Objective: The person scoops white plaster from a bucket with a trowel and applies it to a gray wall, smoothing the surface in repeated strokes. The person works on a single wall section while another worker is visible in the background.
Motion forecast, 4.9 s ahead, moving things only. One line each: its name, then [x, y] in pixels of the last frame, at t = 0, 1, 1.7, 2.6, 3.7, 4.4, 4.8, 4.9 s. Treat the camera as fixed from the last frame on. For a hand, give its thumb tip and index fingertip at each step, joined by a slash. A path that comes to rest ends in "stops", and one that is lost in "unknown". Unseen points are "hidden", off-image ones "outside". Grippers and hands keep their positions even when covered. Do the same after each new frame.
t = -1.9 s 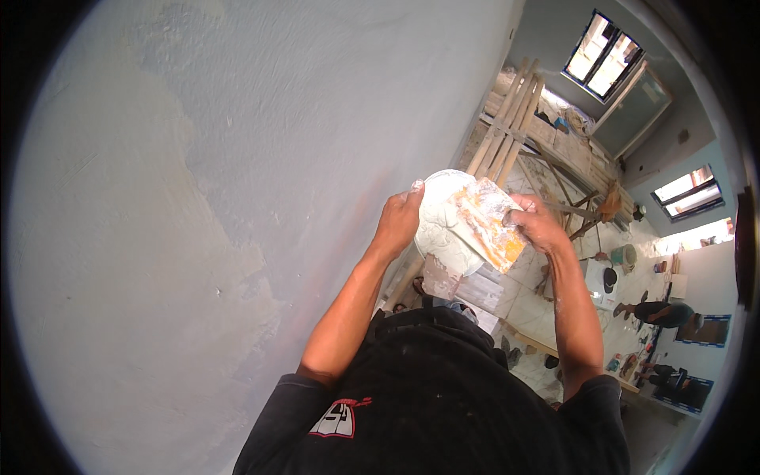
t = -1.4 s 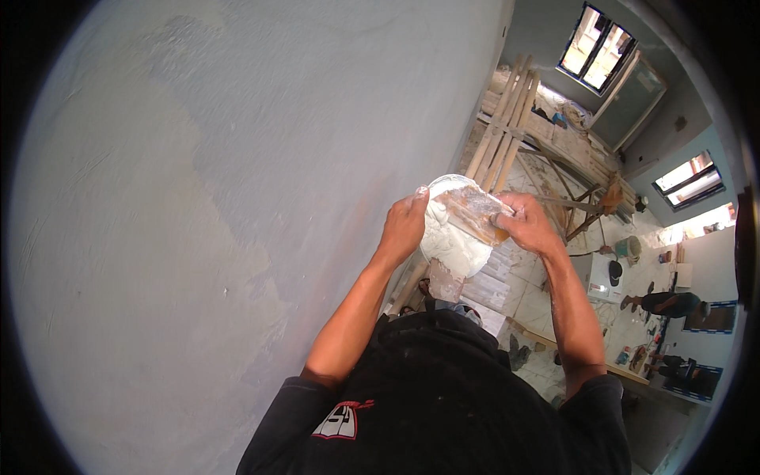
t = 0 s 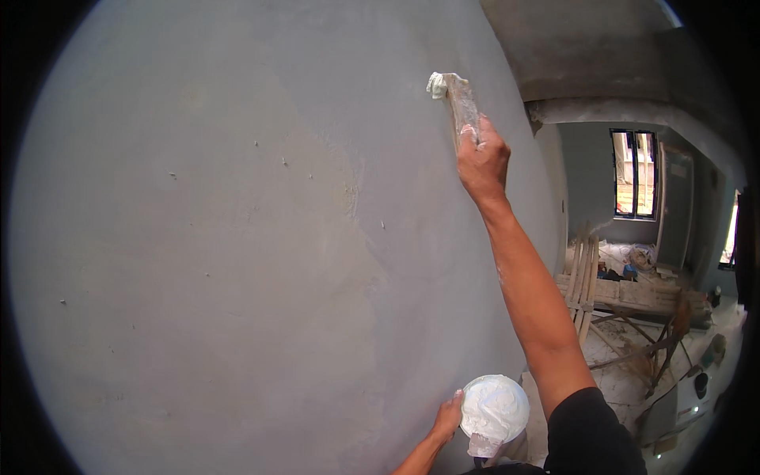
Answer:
orange plaster-covered trowel: [462, 109] [473, 154] [412, 101] [462, 143] [331, 1] [404, 23] outside outside
small white plaster bucket: [494, 410] [497, 414] [501, 411] [504, 412] [508, 402] [509, 392] stops
left hand: [459, 391]/[468, 402] [464, 394]/[470, 403] [465, 393]/[473, 403] [473, 392]/[482, 400] [472, 392]/[473, 391] [477, 384]/[483, 383] [479, 378]/[487, 378] [479, 378]/[487, 378]
right hand: [471, 128]/[471, 113] [480, 159]/[480, 152] [420, 124]/[419, 116] [472, 136]/[467, 133] [354, 19]/[345, 2] [412, 34]/[410, 29] outside outside

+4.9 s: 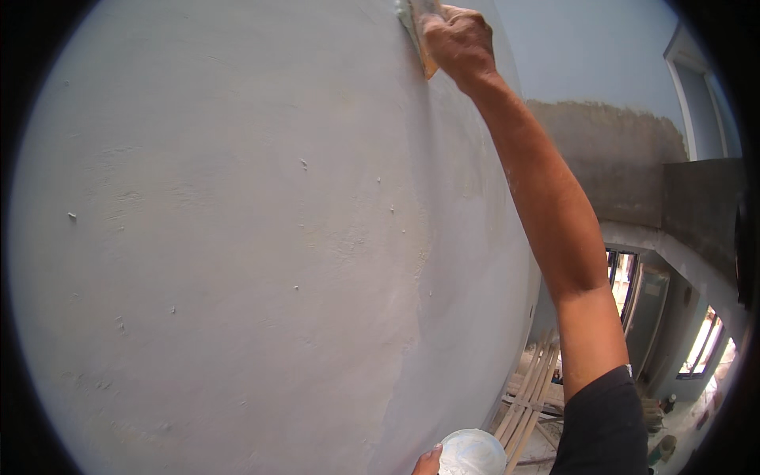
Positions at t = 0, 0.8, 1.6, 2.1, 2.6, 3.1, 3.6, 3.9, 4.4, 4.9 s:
orange plaster-covered trowel: [424, 30] [482, 91] [451, 80] [448, 31] [492, 71] [459, 142] [489, 148] [434, 85] [449, 125] [477, 101]
left hand: [444, 444]/[448, 446] [442, 442]/[447, 446] [441, 436]/[448, 441] [448, 436]/[455, 442] [435, 450]/[443, 456] [432, 458]/[440, 464] [437, 455]/[446, 461] [439, 451]/[449, 456] [435, 457]/[443, 462] [445, 454]/[454, 459]
right hand: [425, 17]/[428, 26] [489, 89]/[489, 90] [461, 94]/[461, 80] [449, 28]/[453, 31] [500, 86]/[490, 86] [463, 171]/[464, 150] [495, 151]/[493, 153] [440, 93]/[441, 95] [463, 159]/[460, 136] [480, 102]/[479, 106]

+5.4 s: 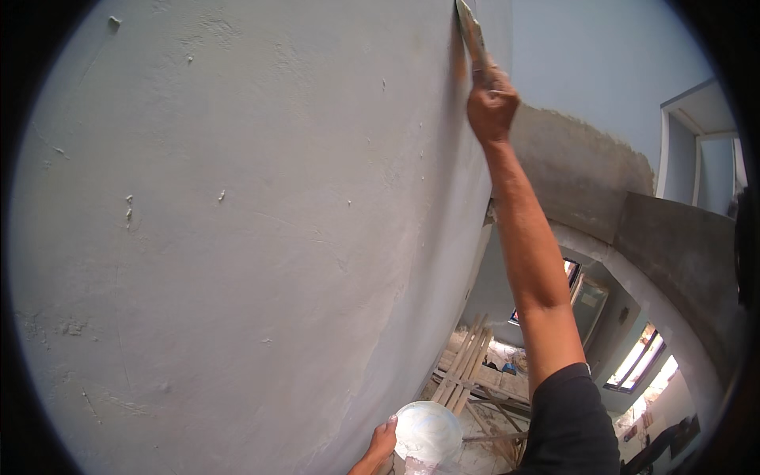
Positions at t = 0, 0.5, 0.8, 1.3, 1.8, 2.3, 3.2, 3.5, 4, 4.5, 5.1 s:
orange plaster-covered trowel: [473, 42] [489, 80] [488, 38] [491, 56] [492, 107] [491, 156] [487, 81] [496, 120] [470, 45] [481, 216] [443, 260]
small white plaster bucket: [427, 435] [426, 432] [420, 428] [415, 427] [428, 436] [405, 443] [409, 438] [409, 430] [422, 435] [412, 447] [402, 450]
left hand: [391, 418]/[400, 424] [390, 417]/[398, 423] [385, 413]/[394, 418] [378, 414]/[388, 419] [395, 420]/[403, 426] [369, 427]/[377, 434] [374, 424]/[383, 431] [376, 418]/[383, 425] [389, 420]/[396, 427] [381, 433]/[389, 438] [371, 437]/[378, 445]
right hand: [479, 68]/[484, 51] [492, 84]/[489, 89] [488, 47]/[486, 45] [496, 59]/[497, 60] outside [495, 161]/[493, 162] [488, 94]/[491, 88] [498, 127]/[497, 127] [488, 23]/[479, 28] [479, 236]/[484, 226] [447, 280]/[452, 268]

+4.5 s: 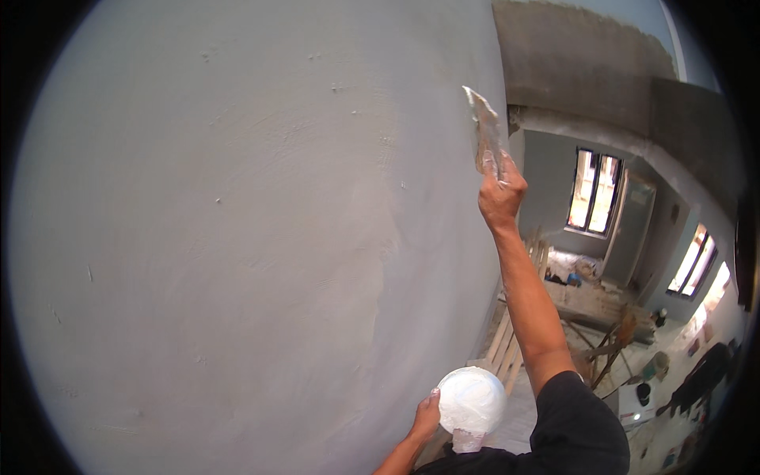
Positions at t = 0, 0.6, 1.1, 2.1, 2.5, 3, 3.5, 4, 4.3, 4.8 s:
orange plaster-covered trowel: [487, 133] [459, 194] [485, 154] [470, 160] [488, 144] [493, 144] [491, 127] [491, 126] [490, 125] [430, 16]
right hand: [491, 158]/[494, 144] [469, 217]/[471, 201] [492, 157]/[486, 158] [481, 181]/[483, 166] [489, 145]/[486, 155] [492, 140]/[488, 145] [496, 125]/[490, 132] outside [497, 131]/[493, 131] [448, 29]/[447, 26]

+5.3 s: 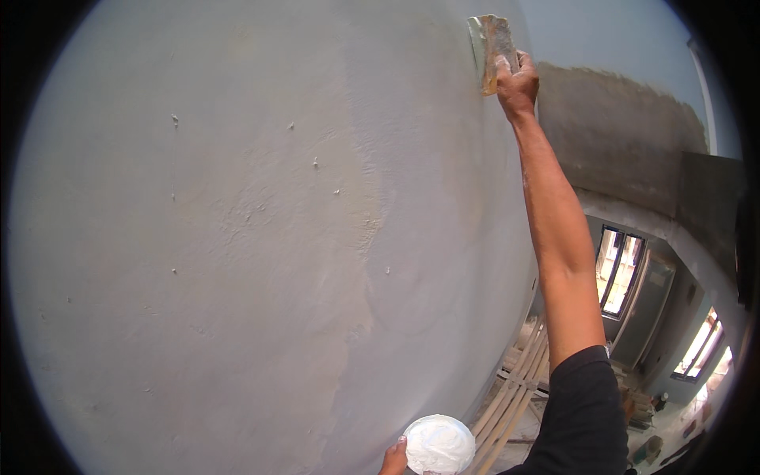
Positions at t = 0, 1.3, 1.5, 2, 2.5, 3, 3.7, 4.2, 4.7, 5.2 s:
orange plaster-covered trowel: [493, 52] [454, 245] [460, 206] [445, 232] [511, 251] [512, 252] [511, 243] [504, 230] stops
small white plaster bucket: [438, 445] [435, 450] [432, 451] [411, 450] [407, 445] [410, 439] [418, 440] [419, 441] [417, 441] hidden
left hand: [403, 441]/[405, 439] [400, 438]/[412, 445] [397, 439]/[408, 447] [383, 435]/[390, 440] [377, 430]/[382, 433] [381, 428]/[384, 431] [390, 431]/[393, 432] stops
right hand: [502, 57]/[508, 48] [469, 273]/[467, 249] [472, 247]/[469, 221] [451, 262]/[453, 243] [512, 258]/[509, 251] [515, 258]/[510, 256] [512, 253]/[509, 262] [503, 243]/[501, 250] stops

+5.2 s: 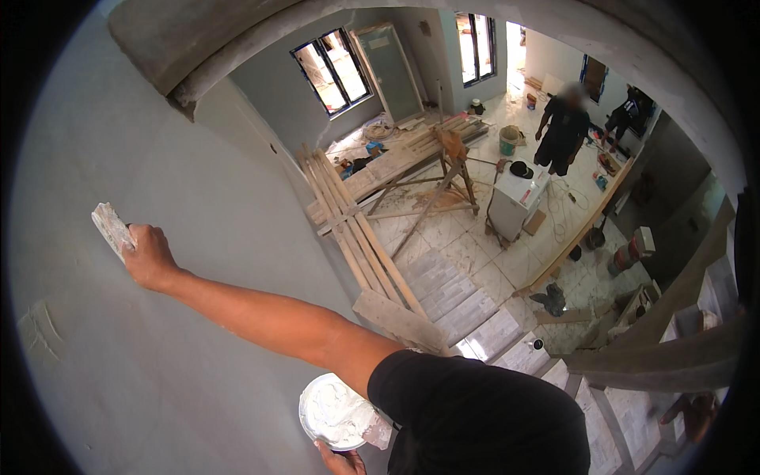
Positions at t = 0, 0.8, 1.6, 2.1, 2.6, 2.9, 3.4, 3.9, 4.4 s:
orange plaster-covered trowel: [114, 233] [119, 231] [126, 225] [79, 254] [125, 218] [67, 286] [68, 220] [125, 217] [102, 277]
right hand: [128, 242]/[135, 249] [132, 240]/[140, 247] [128, 224]/[134, 223] [85, 258]/[92, 255] [124, 219]/[131, 219] [84, 285]/[89, 276] [72, 224]/[78, 223] [126, 220]/[134, 218] [128, 297]/[127, 293]

